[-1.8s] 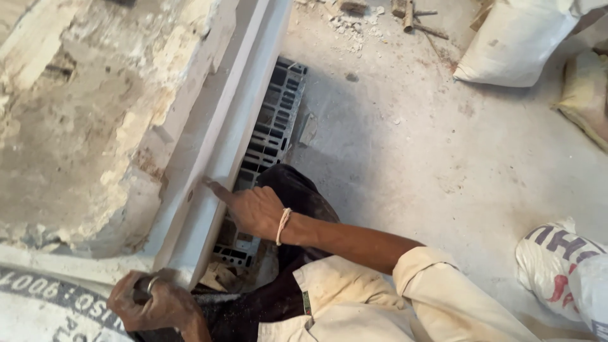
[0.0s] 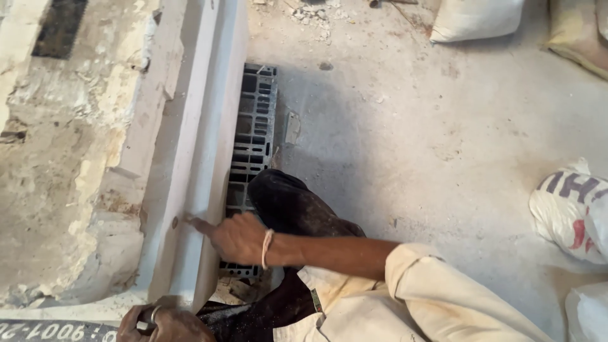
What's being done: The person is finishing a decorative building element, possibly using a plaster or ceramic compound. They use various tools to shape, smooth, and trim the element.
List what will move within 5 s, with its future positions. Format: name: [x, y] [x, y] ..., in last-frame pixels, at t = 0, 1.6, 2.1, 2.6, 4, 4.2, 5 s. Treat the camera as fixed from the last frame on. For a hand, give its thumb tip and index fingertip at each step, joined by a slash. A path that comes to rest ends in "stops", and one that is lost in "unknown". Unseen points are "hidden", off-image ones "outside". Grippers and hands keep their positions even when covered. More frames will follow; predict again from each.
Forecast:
orange hacksaw blade: [242, 245] [276, 277] [289, 257] [284, 246] [248, 282] [237, 264] [228, 242]
left hand: [156, 329]/[158, 323] [179, 295]/[184, 290] unknown
right hand: [221, 237]/[190, 214] [228, 261]/[200, 243] [234, 232]/[207, 214] [235, 227]/[211, 214] [217, 289]/[186, 285] [212, 281]/[188, 274] [232, 248]/[213, 257]

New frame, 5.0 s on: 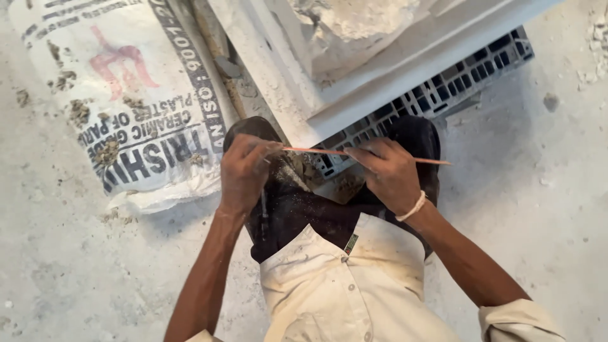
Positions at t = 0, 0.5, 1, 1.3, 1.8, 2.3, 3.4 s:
orange hacksaw blade: [361, 155] [363, 135] [362, 115] [362, 108] [374, 101] [383, 103] [346, 213]
left hand: [270, 146]/[273, 145] [271, 156]/[274, 154] [275, 173]/[283, 160] [282, 170]/[287, 166] [296, 165]/[304, 155] [294, 153]/[303, 142] [280, 195]/[284, 195]
right hand: [358, 162]/[344, 151] [357, 139]/[345, 131] [355, 118]/[345, 117] [356, 113]/[347, 113] [368, 101]/[361, 101] [374, 105]/[366, 107] [365, 217]/[360, 208]

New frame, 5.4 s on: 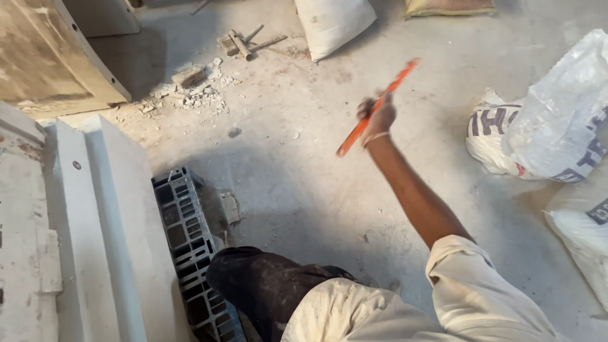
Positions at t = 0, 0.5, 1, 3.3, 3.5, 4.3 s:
orange hacksaw blade: [378, 106] [373, 121] [264, 97] [308, 240] [317, 180] [272, 244]
right hand: [386, 91]/[372, 93] [380, 101]/[372, 105] [282, 95]/[265, 86] [298, 222]/[287, 237] [318, 165]/[313, 172] [284, 248]/[267, 244]

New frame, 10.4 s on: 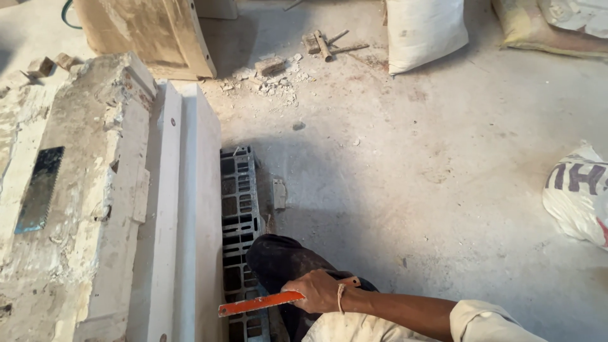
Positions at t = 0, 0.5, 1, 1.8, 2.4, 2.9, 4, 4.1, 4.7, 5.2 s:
orange hacksaw blade: [288, 296] [287, 287] [286, 275] outside outside outside [189, 326] [188, 338] outside outside
right hand: [294, 301]/[285, 295] [290, 299]/[285, 284] [281, 285]/[280, 274] outside/[222, 341] outside outside [191, 334]/outside outside outside outside

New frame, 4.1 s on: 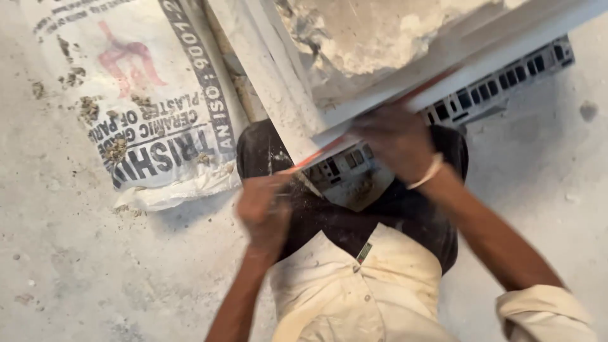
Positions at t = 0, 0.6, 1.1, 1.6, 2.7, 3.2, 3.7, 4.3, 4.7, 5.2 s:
orange hacksaw blade: [366, 123] [331, 128] [338, 127] [366, 109] [400, 130] [399, 192] [442, 173] [361, 209] [405, 161] [429, 156]
left hand: [281, 181]/[286, 179] [251, 187]/[254, 185] [260, 199]/[267, 187] [278, 179]/[284, 169] [304, 153]/[311, 151] [316, 197]/[337, 186] [245, 140]/[249, 128] [255, 86]/[257, 69] [253, 83]/[254, 68] [252, 85]/[254, 73]
right hand: [361, 129]/[351, 128] [334, 141]/[317, 135] [336, 140]/[326, 138] [356, 115]/[345, 119] [406, 131]/[390, 129] [401, 191]/[392, 182] [444, 110]/[459, 75] [341, 163]/[335, 125] [397, 121]/[404, 100] [433, 85]/[442, 53]

